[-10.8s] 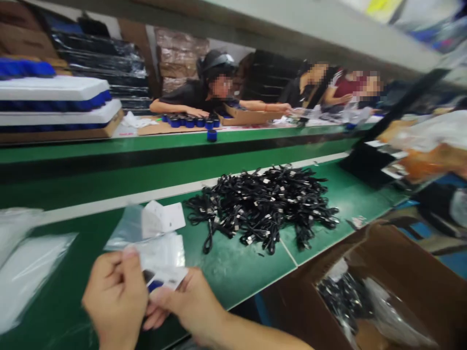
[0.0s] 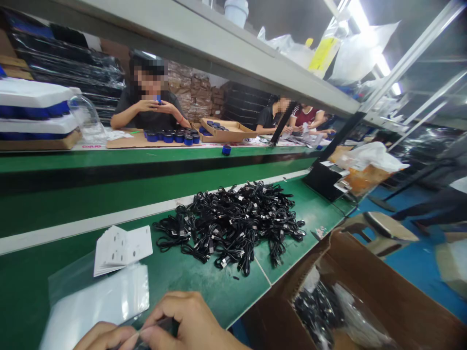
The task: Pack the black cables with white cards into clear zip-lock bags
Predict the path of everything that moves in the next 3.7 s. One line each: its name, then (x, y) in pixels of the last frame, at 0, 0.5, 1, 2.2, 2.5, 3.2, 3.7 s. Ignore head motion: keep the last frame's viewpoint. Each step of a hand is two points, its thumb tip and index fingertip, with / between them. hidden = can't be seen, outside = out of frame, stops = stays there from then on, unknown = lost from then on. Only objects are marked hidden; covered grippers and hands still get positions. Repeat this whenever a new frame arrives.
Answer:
coiled black cable: hidden (147, 342) outside hidden hidden hidden hidden
clear zip-lock bag: hidden hidden hidden (81, 337) (85, 333) (116, 329) (110, 321)
right hand: (146, 336)/(137, 335) (150, 325)/(143, 327) (159, 295)/(163, 310) (107, 336)/(108, 329) (118, 323)/(111, 334) (131, 325)/(145, 289) (134, 328)/(145, 308)

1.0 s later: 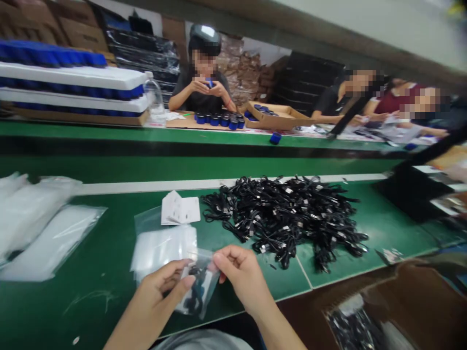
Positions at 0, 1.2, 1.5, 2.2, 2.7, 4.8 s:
clear zip-lock bag: (196, 285) outside hidden hidden hidden hidden
white printed card: (193, 292) outside hidden hidden hidden hidden
coiled black cable: (195, 290) outside hidden hidden hidden hidden
clear zip-lock bag: hidden (155, 261) (158, 259) (178, 265) (174, 258) (175, 261)
left hand: (191, 273)/(192, 261) outside unknown
right hand: (212, 252)/(213, 266) (172, 267)/(170, 263) (179, 262)/(173, 267) (192, 267)/(198, 245) (191, 270)/(199, 258) (196, 263)/(193, 272)

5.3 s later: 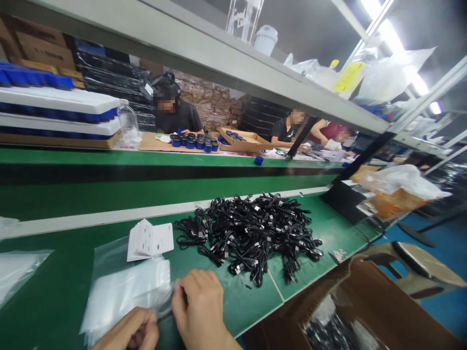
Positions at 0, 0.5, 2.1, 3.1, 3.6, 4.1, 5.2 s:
clear zip-lock bag: (155, 305) (142, 308) (118, 304) (112, 304) (94, 275) (98, 279) (136, 297)
white printed card: hidden hidden hidden (158, 239) (115, 326) (139, 313) (138, 295)
right hand: (181, 290)/(176, 299) (167, 304)/(164, 316) unknown

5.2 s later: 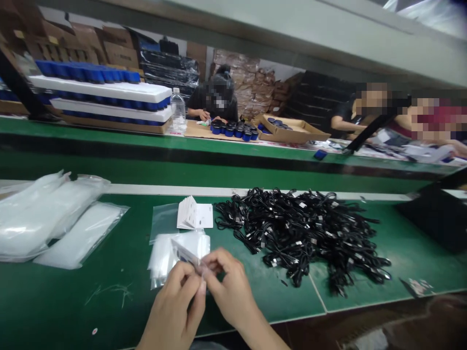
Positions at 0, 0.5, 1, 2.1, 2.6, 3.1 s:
clear zip-lock bag: (187, 256) (179, 254) hidden (195, 262) (199, 271) (198, 277)
white printed card: (188, 255) (178, 259) hidden (192, 261) (196, 271) (194, 278)
coiled black cable: hidden (250, 226) (202, 273) (198, 267) (199, 272) (198, 278)
left hand: (200, 281)/(203, 291) (201, 268)/(196, 279) unknown
right hand: (203, 267)/(201, 264) (247, 238)/(240, 236) (210, 271)/(198, 281) (218, 270)/(215, 278) (214, 273)/(213, 283) (222, 272)/(218, 272)

